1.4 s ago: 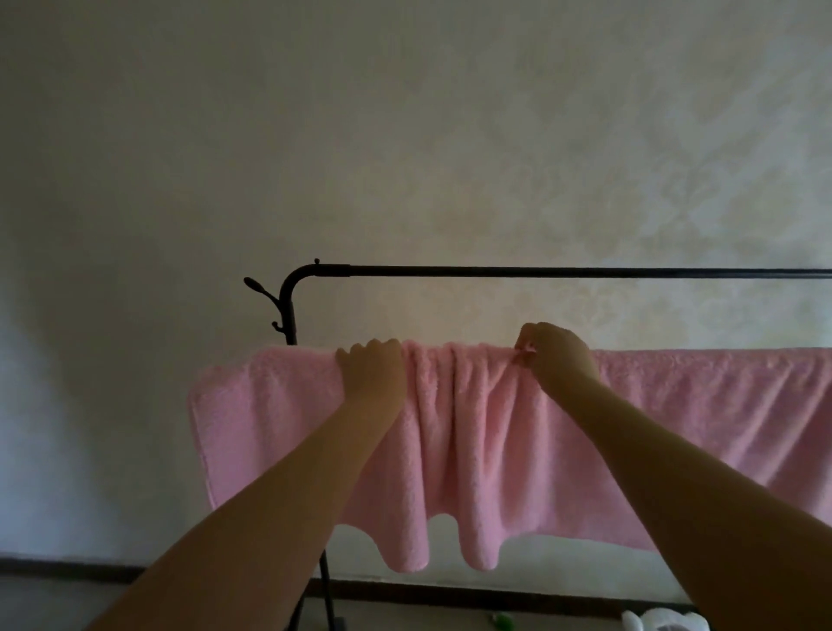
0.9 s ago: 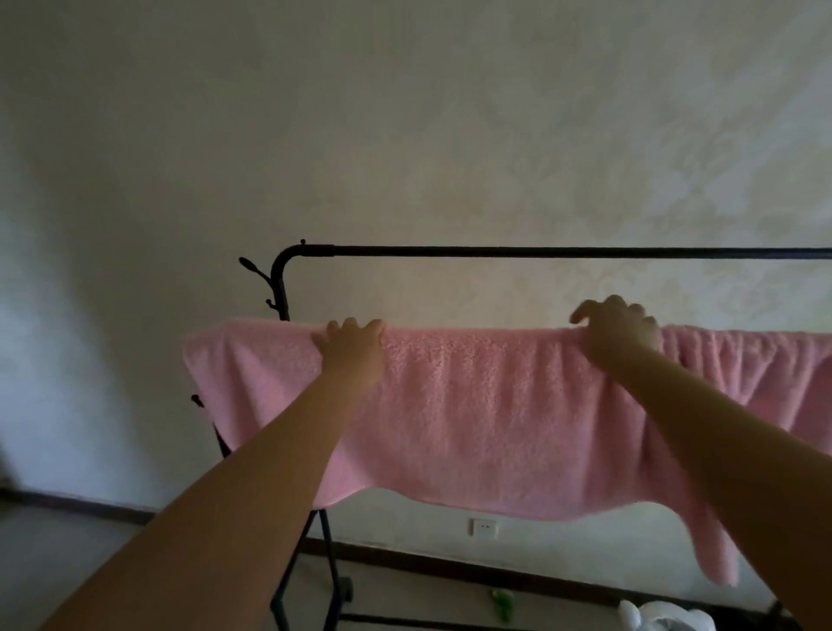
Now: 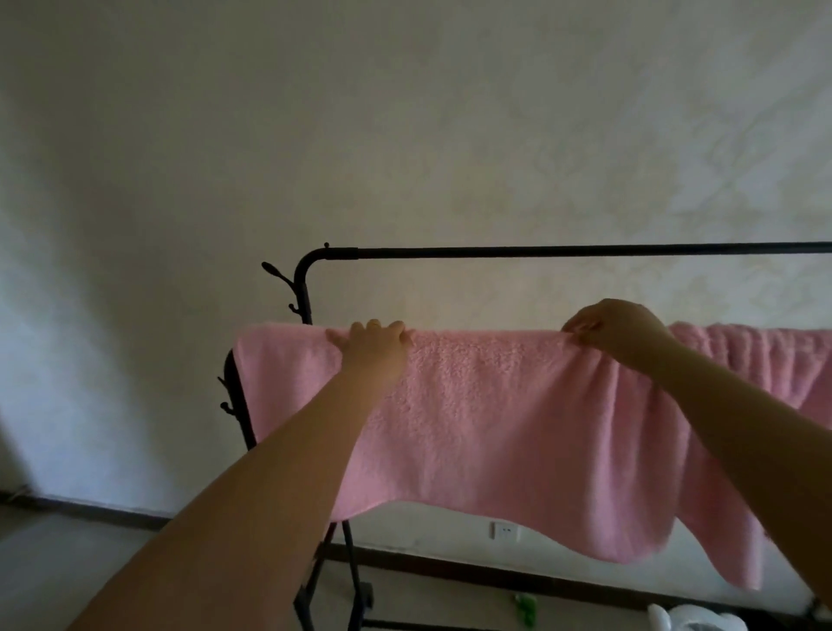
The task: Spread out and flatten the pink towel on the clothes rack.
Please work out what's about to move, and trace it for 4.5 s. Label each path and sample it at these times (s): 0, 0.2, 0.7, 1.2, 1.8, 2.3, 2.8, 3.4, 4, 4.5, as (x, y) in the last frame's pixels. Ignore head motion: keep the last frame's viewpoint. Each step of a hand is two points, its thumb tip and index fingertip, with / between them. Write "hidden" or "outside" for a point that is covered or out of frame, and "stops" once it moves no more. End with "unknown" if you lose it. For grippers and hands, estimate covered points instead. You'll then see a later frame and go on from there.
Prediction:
pink towel: (566, 429) (575, 428) (614, 429) (680, 433) (744, 452) (825, 448) (777, 413) (771, 394) outside outside
left hand: (403, 333)/(399, 330) (411, 325)/(402, 327) (587, 337)/(583, 332) (621, 340)/(602, 338) (755, 355)/(744, 339) outside/(811, 340) outside outside outside outside
right hand: (573, 338)/(564, 331) (593, 334)/(579, 323) (712, 342)/(695, 329) outside outside outside outside outside outside outside

